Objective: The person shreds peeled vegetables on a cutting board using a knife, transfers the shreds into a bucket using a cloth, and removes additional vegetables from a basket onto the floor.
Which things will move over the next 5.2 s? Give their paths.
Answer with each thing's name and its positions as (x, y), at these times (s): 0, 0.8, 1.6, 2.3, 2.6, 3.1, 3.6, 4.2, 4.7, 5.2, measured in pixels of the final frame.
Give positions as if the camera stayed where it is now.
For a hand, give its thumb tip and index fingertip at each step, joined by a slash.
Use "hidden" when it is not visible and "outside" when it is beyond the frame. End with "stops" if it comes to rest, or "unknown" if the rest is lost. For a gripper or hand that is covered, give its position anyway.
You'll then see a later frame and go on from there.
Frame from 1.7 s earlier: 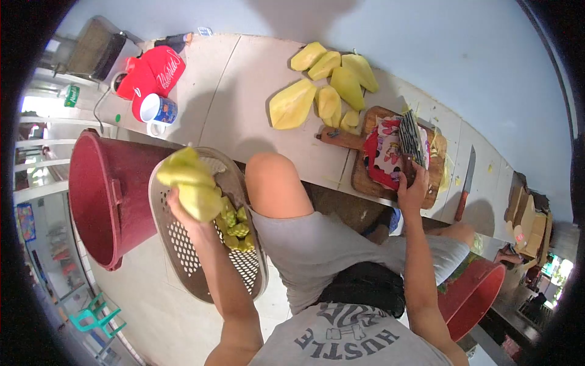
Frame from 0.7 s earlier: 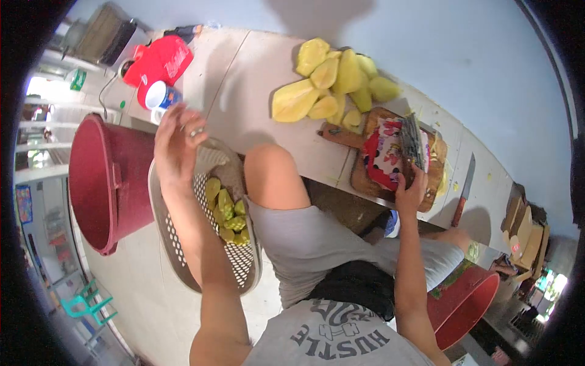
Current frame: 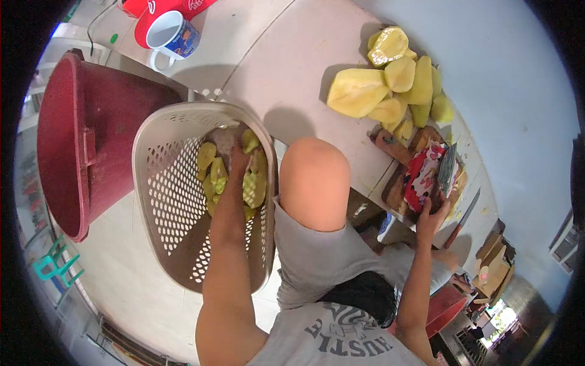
beige perforated plastic basket: (205, 197) (205, 197) (205, 197) (205, 197) (205, 197) (205, 197) (205, 197) (205, 197) (205, 197) (213, 233)
handful of long peeled papaya pieces: hidden hidden (259, 194) (217, 173) (344, 60) (440, 77) stops
left hand: (257, 150)/(241, 134) (265, 169)/(258, 169) (266, 171)/(261, 168) (168, 155)/(194, 141) outside (437, 25)/(414, 22) (209, 153)/(202, 150) (232, 161)/(218, 140) (233, 197)/(230, 183) (241, 232)/(246, 209)

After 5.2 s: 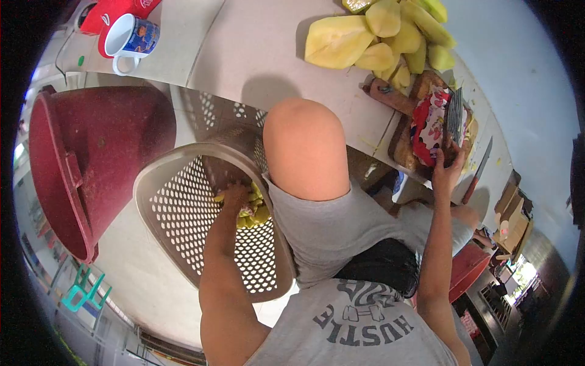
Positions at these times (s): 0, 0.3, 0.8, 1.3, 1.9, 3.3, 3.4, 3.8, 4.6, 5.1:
handful of peeled papaya pieces: hidden (239, 203) (242, 204) (235, 198) (198, 105) (381, 31) stops
left hand: (248, 214)/(250, 189) (246, 214)/(252, 189) (247, 212)/(255, 189) (247, 207)/(250, 188) (175, 141)/(172, 69) (242, 199)/(226, 185) (249, 197)/(227, 182) (243, 193)/(223, 184) (265, 214)/(253, 197) (253, 200)/(247, 192)

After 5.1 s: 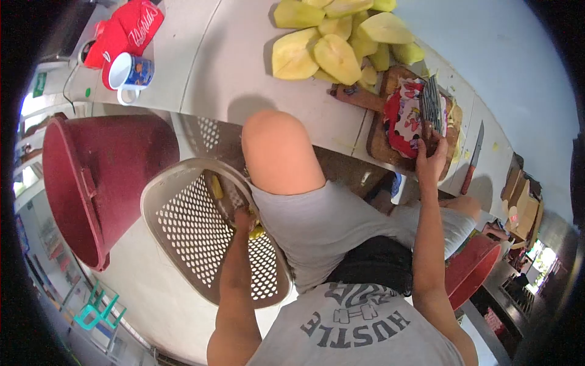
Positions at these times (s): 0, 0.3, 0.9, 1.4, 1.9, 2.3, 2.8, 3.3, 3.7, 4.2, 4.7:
long peeled papaya slice: (252, 227) (247, 225) (317, 33) (324, 28) stops
handful of peeled papaya pieces: hidden hidden hidden hidden hidden hidden hidden hidden hidden (193, 201) (322, 3)
left hand: (256, 215)/(250, 208) (245, 206)/(244, 206) (303, 31)/(303, 20) (182, 183)/(186, 182) (236, 178)/(214, 173) (245, 189)/(227, 180) (250, 194)/(235, 184) (256, 203)/(245, 193) (260, 198)/(252, 191) (185, 207)/(192, 180) outside

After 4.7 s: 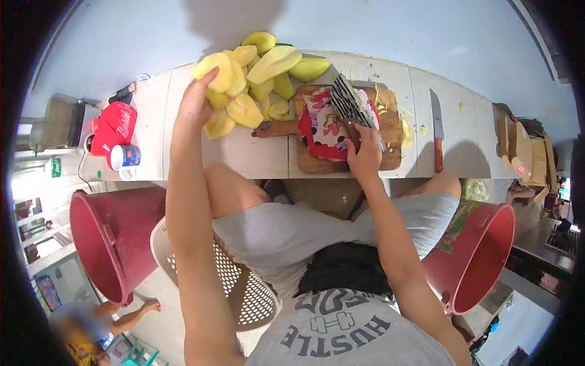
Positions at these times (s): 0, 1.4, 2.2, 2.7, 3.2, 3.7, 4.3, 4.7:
handful of peeled papaya pieces: (219, 72) (229, 100) stops
handful of peeled papaya pieces: hidden hidden hidden (231, 247) (172, 173) (271, 55) (297, 70) (297, 70)
left hand: (215, 67)/(222, 66) (263, 259)/(256, 250) (260, 247)/(252, 241) (226, 247)/(231, 240) (155, 186)/(168, 160) (203, 59)/(211, 54) (222, 240)/(222, 239) (251, 222)/(244, 223)

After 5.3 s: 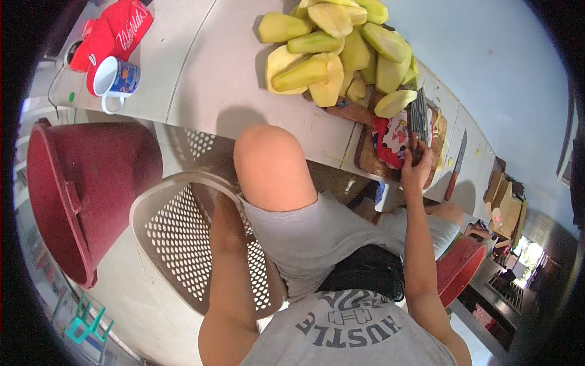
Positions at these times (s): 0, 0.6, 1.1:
metal grater with wooden handle: (418, 119) (419, 119) (436, 135)
left hand: (238, 173)/(231, 168) (229, 192)/(231, 187) (213, 167)/(228, 118)
right hand: (407, 150)/(418, 143) (408, 151)/(421, 144) (423, 164)/(433, 154)

